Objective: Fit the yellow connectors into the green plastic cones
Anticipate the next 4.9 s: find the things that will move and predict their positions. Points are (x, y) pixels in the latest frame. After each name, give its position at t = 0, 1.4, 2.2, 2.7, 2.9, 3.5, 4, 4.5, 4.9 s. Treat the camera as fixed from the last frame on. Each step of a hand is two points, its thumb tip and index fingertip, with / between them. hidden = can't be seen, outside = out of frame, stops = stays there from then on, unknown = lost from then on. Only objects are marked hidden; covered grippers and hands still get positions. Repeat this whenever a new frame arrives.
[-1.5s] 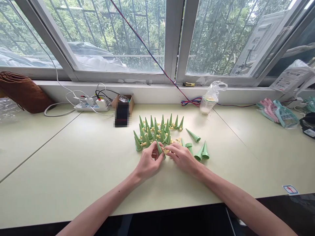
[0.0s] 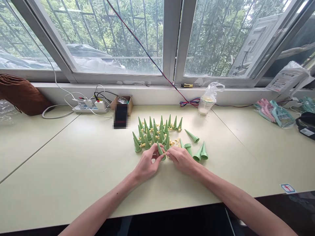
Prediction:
right hand: (168, 153)/(171, 160) (168, 154)/(168, 160) (166, 154)/(162, 149) (166, 154)/(162, 152) (166, 155)/(162, 154) (166, 157)/(169, 161) (170, 151)/(170, 156) stops

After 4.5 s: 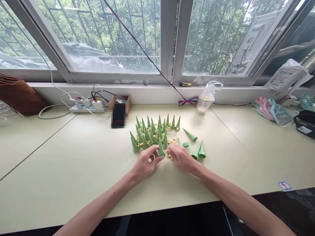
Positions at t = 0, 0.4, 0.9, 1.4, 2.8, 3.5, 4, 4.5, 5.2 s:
right hand: (168, 150)/(170, 156) (168, 148)/(169, 155) (166, 152)/(164, 149) (167, 153)/(165, 153) (166, 151)/(164, 147) (167, 151)/(165, 153) (167, 153)/(168, 158) (166, 152)/(165, 151) (168, 152)/(167, 155)

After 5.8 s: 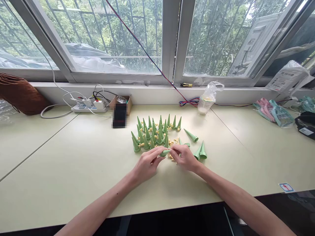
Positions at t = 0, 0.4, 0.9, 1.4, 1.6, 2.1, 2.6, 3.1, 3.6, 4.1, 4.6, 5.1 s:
green plastic cone: (165, 153) (161, 146) (163, 148) (164, 152) (163, 148) (162, 146) (163, 148) (166, 156) (164, 148) (166, 149) stops
left hand: (163, 157)/(169, 150) (164, 154)/(164, 149) (165, 155)/(164, 156) (164, 156)/(168, 149) (164, 155)/(166, 147) (165, 152)/(166, 151) (165, 156)/(167, 149) (162, 157)/(170, 150) (162, 154)/(168, 146) (165, 157)/(170, 148) (167, 157)/(171, 152) (168, 158)/(173, 154)
right hand: (169, 149)/(175, 158) (167, 153)/(166, 150) (168, 151)/(168, 154) (167, 151)/(172, 159) (168, 149)/(171, 157) (168, 153)/(167, 153) (167, 153)/(171, 157) (169, 151)/(173, 158) (168, 149)/(169, 158) (168, 151)/(171, 160) (167, 155)/(175, 166) (169, 158)/(179, 164)

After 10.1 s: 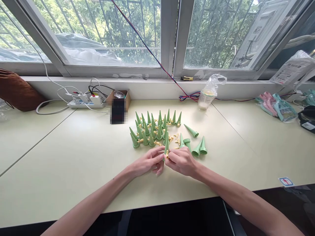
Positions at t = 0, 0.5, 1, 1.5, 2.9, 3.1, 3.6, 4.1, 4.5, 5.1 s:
green plastic cone: (166, 148) (166, 148) (160, 150) (153, 148) stops
yellow connector: (167, 156) (167, 156) (164, 157) (160, 151) stops
left hand: (166, 155)/(172, 151) (166, 155)/(172, 151) (164, 155)/(167, 154) (160, 151)/(158, 155) (158, 152)/(149, 156) (157, 152)/(148, 156) (157, 152)/(151, 155) (157, 151)/(155, 153) (157, 152)/(156, 153) (160, 152)/(159, 152)
right hand: (166, 155)/(174, 164) (167, 155)/(175, 164) (164, 157)/(171, 162) (168, 147)/(171, 153) (164, 148)/(161, 144) (164, 149)/(160, 145) (165, 149)/(167, 152) (166, 147)/(166, 149) (168, 147)/(166, 147) (167, 147)/(165, 146)

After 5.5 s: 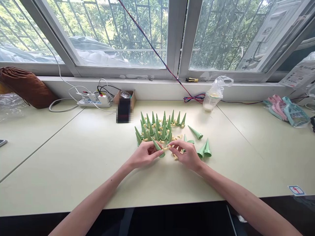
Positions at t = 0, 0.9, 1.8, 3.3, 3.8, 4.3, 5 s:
right hand: (170, 148)/(169, 147) (167, 152)/(165, 151) stops

